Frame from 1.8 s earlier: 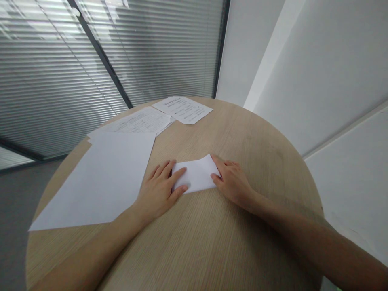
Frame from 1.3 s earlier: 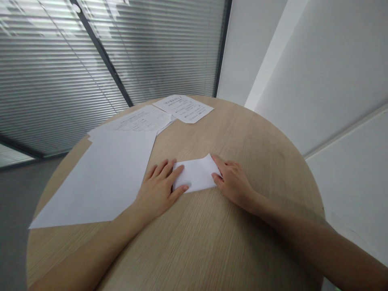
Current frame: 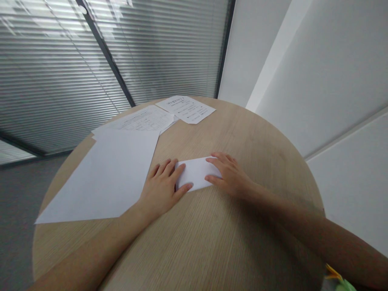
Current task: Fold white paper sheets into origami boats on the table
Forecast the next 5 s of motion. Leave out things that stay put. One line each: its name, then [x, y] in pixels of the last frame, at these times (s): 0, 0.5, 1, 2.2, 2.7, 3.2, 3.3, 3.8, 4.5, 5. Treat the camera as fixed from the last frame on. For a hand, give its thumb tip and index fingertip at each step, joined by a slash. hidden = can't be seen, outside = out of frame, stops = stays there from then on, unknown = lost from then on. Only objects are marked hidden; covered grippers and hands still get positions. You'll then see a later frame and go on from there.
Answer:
small folded white paper: [198, 174] [199, 175] [194, 182] [192, 186] [189, 182] [189, 180] [189, 180] [190, 181] [205, 204] [200, 184]
left hand: [190, 184]/[184, 166] [190, 185]/[183, 165] [178, 164]/[175, 161] [172, 164]/[173, 168] [166, 161]/[167, 167] [165, 161]/[166, 166] [165, 162]/[166, 166] [166, 163]/[166, 166] [184, 175]/[185, 176] [178, 165]/[177, 168]
right hand: [206, 176]/[206, 160] [197, 173]/[195, 159] [198, 169]/[200, 170] [195, 167]/[196, 173] [197, 174]/[199, 174] [199, 172]/[202, 174] [199, 172]/[202, 175] [198, 168]/[204, 175] [190, 168]/[191, 175] [204, 152]/[203, 158]

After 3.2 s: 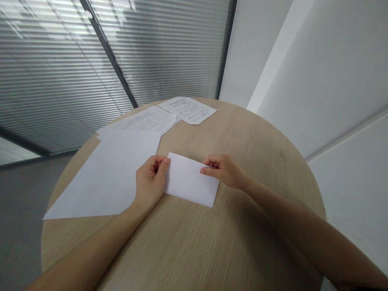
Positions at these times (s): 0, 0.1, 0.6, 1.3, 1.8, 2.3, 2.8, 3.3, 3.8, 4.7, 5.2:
small folded white paper: [190, 179] [190, 179] [192, 180] [206, 203] [201, 183] [200, 180] [198, 179] [198, 180] [199, 178] [198, 174] [193, 167]
left hand: [167, 161]/[168, 166] [168, 161]/[168, 165] [168, 162]/[169, 165] [186, 174]/[187, 175] [180, 164]/[179, 167] [177, 159]/[175, 157] [174, 162]/[171, 163] [171, 158]/[171, 164] [180, 165]/[176, 175] [185, 170]/[180, 176] [181, 165]/[176, 170]
right hand: [200, 172]/[203, 173] [201, 171]/[204, 174] [199, 168]/[206, 175] [192, 168]/[193, 174] [205, 152]/[204, 158] [207, 149]/[206, 155] [208, 149]/[207, 155] [207, 150]/[206, 156] [208, 149]/[208, 155] [208, 146]/[208, 151] [202, 158]/[209, 162]

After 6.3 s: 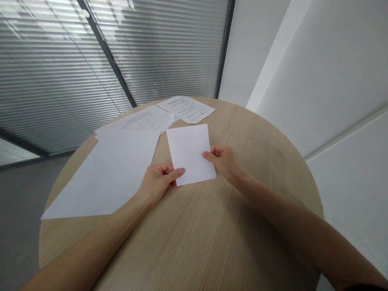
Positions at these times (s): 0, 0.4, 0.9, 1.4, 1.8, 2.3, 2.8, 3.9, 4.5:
small folded white paper: [191, 154] [194, 150] [194, 155] [194, 163] [195, 163] [189, 160] [200, 170] [190, 167] [189, 167]
left hand: [186, 170]/[179, 179] [189, 174]/[183, 180] [188, 173]/[183, 181] [185, 169]/[180, 177] [184, 169]/[180, 175] [182, 177]/[175, 166] [191, 191]/[198, 182] [177, 189]/[193, 188] [180, 190]/[193, 188]
right hand: [200, 154]/[210, 160] [204, 150]/[212, 157] [203, 154]/[211, 159] [202, 154]/[208, 133] [208, 150]/[213, 151] [208, 166]/[203, 174] [210, 180]/[206, 185] [207, 180]/[211, 182] [204, 172]/[205, 165]

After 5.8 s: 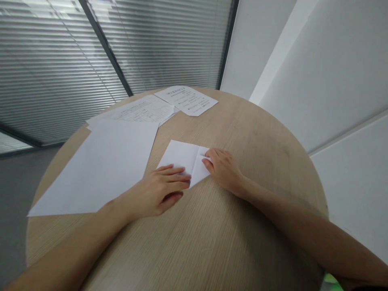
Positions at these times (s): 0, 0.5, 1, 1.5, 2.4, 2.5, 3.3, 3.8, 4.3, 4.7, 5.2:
left hand: [180, 195]/[191, 191] [178, 198]/[190, 197] [178, 198]/[189, 196] [183, 201]/[196, 190] [183, 203]/[197, 188] [182, 203]/[197, 190] [185, 206]/[196, 187] [186, 207]/[196, 187] [186, 208]/[196, 187] stops
right hand: [205, 159]/[205, 160] [205, 159]/[206, 161] [204, 159]/[205, 159] [203, 159]/[204, 159] [203, 158]/[204, 159] [203, 158]/[204, 159] [204, 159]/[204, 158] [191, 204]/[190, 170] [202, 215]/[197, 171] [214, 207]/[208, 166] [205, 234]/[198, 181]

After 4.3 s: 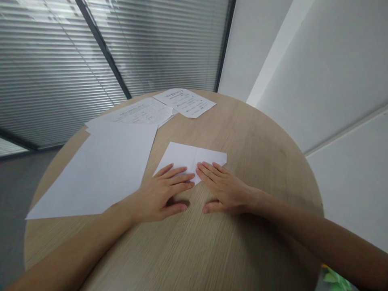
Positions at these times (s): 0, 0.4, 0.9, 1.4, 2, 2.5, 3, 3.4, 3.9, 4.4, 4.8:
left hand: [186, 209]/[196, 187] [184, 210]/[195, 188] [186, 211]/[196, 187] [185, 212]/[196, 189] [197, 214]/[202, 186] [173, 202]/[191, 183] [174, 197]/[191, 187] [179, 197]/[195, 189] [180, 205]/[197, 198] [179, 205]/[199, 196] [181, 206]/[202, 191]
right hand: [201, 216]/[197, 172] [213, 207]/[207, 167] [205, 234]/[197, 182] [217, 212]/[211, 172] [206, 191]/[205, 169] [204, 184]/[205, 171] [206, 183]/[206, 161] [210, 164]/[207, 155] [208, 162]/[208, 164] stops

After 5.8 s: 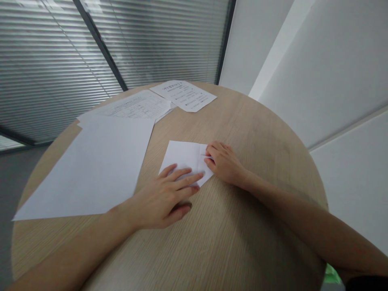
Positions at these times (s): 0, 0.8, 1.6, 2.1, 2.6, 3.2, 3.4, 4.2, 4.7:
left hand: [186, 207]/[199, 193] [193, 209]/[202, 186] [193, 210]/[203, 184] [191, 213]/[200, 188] unknown
right hand: [207, 158]/[206, 159] [209, 157]/[208, 158] [207, 167]/[204, 160] [203, 180]/[200, 160] [216, 165]/[211, 150] [229, 155]/[224, 142] [229, 154]/[225, 141] [206, 181]/[200, 165] [207, 183]/[198, 169]

